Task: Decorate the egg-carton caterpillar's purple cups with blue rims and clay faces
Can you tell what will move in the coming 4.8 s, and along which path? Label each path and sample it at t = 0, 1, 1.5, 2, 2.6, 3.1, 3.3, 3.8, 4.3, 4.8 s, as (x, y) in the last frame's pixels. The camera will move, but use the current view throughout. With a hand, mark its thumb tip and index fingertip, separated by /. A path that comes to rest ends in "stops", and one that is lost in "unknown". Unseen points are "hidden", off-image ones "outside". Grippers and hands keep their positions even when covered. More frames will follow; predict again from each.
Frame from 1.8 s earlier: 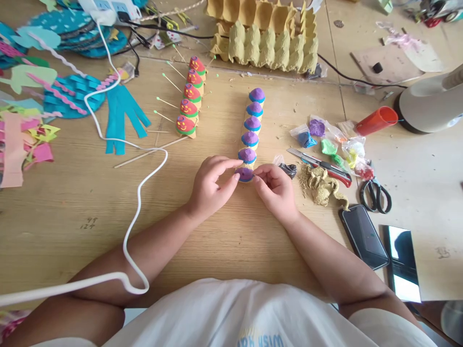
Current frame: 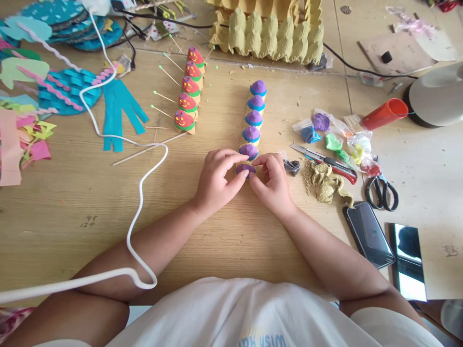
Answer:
left hand: (245, 169)/(248, 158) (237, 164)/(242, 156) (240, 171)/(246, 161) (240, 174)/(248, 162) (241, 173)/(248, 162) (240, 173)/(247, 161) (240, 172)/(246, 161) (249, 180)/(253, 173) (246, 178)/(246, 180) (245, 179)/(248, 177)
right hand: (253, 173)/(253, 168) (259, 170)/(256, 172) (256, 173)/(253, 173) (254, 173)/(254, 173) (254, 173)/(254, 173) (254, 172)/(254, 172) (255, 170)/(255, 171) (248, 179)/(245, 185) (250, 183)/(243, 180) (253, 181)/(251, 182)

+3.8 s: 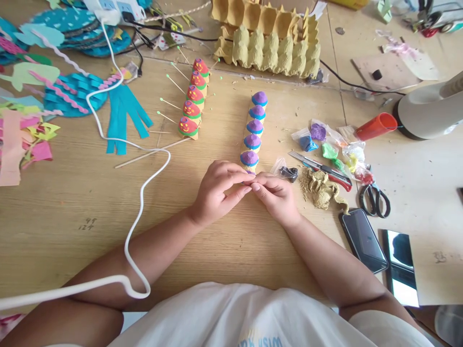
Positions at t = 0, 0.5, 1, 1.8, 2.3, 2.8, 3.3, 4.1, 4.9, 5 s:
left hand: (250, 186)/(254, 179) (247, 184)/(248, 186) (247, 185)/(249, 183) (243, 181)/(248, 176) (243, 180)/(249, 176) (247, 185)/(252, 184) stops
right hand: (250, 185)/(246, 190) (251, 189)/(244, 185) (254, 187)/(251, 187) (261, 179)/(255, 191) (254, 182)/(249, 180) (250, 187)/(248, 190) (255, 182)/(247, 188) (253, 184)/(248, 189) (252, 183)/(249, 193) (253, 181)/(248, 193)

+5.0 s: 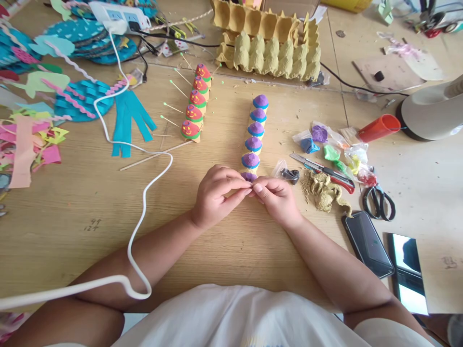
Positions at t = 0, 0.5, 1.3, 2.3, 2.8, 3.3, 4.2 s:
left hand: (250, 187)/(252, 187) (247, 186)/(251, 180) (240, 181)/(246, 177) (247, 184)/(249, 186) (242, 178)/(247, 175) (244, 181)/(243, 185) (246, 181)/(246, 184)
right hand: (254, 184)/(249, 196) (255, 185)/(253, 188) (257, 183)/(254, 188) (258, 184)/(252, 188) (252, 184)/(252, 186) (254, 183)/(254, 184) (249, 186)/(249, 186)

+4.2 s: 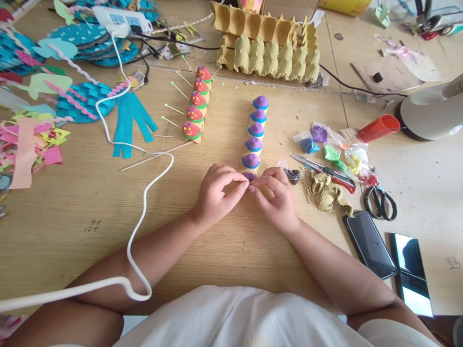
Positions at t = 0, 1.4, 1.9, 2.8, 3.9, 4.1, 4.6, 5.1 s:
left hand: (247, 181)/(247, 183) (238, 175)/(242, 177) (240, 182)/(246, 173) (241, 182)/(246, 172) (236, 182)/(243, 171) (236, 182)/(244, 170) (236, 182)/(244, 170) (242, 182)/(245, 170)
right hand: (250, 185)/(250, 186) (251, 184)/(249, 185) (251, 185)/(250, 187) (251, 185)/(251, 188) (250, 186)/(255, 165) (245, 188)/(251, 163) (251, 183)/(249, 168) (260, 178)/(250, 166)

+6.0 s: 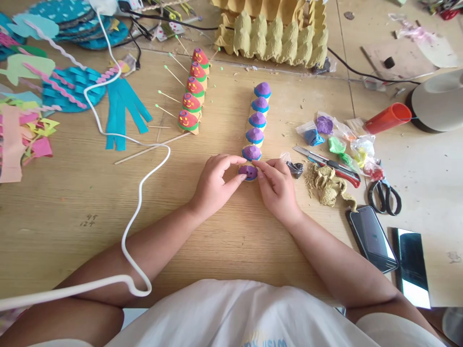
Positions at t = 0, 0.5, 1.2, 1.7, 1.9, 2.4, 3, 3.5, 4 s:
right hand: (260, 171)/(250, 162) (260, 172)/(250, 161) (250, 180)/(248, 162) (251, 180)/(248, 163) (250, 181)/(249, 164) (251, 180)/(248, 163) (251, 180)/(248, 163) (251, 181)/(248, 162) (258, 176)/(255, 168)

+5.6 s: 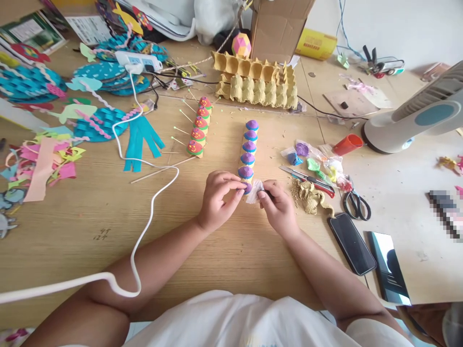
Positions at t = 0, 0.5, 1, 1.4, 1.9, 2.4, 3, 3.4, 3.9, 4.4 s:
small clear bag of black clay: (259, 193) (255, 197) (254, 198) (263, 199) (263, 196) (263, 197) (261, 195) (257, 199) (255, 202) (253, 206)
left hand: (242, 188)/(245, 187) (247, 194)/(248, 196) (247, 196)/(248, 198) (248, 198)/(250, 201) (251, 205)/(250, 207) (244, 197)/(243, 199) (246, 195)/(250, 193) (248, 200)/(250, 195) (252, 204)/(252, 197) (251, 204)/(250, 204)
right hand: (259, 190)/(254, 190) (258, 195)/(253, 194) (257, 198)/(252, 196) (259, 199)/(258, 194) (252, 208)/(257, 210) (256, 205)/(258, 212) (263, 200)/(263, 195) (260, 200)/(259, 198) (259, 202)/(258, 202) (259, 204)/(258, 204)

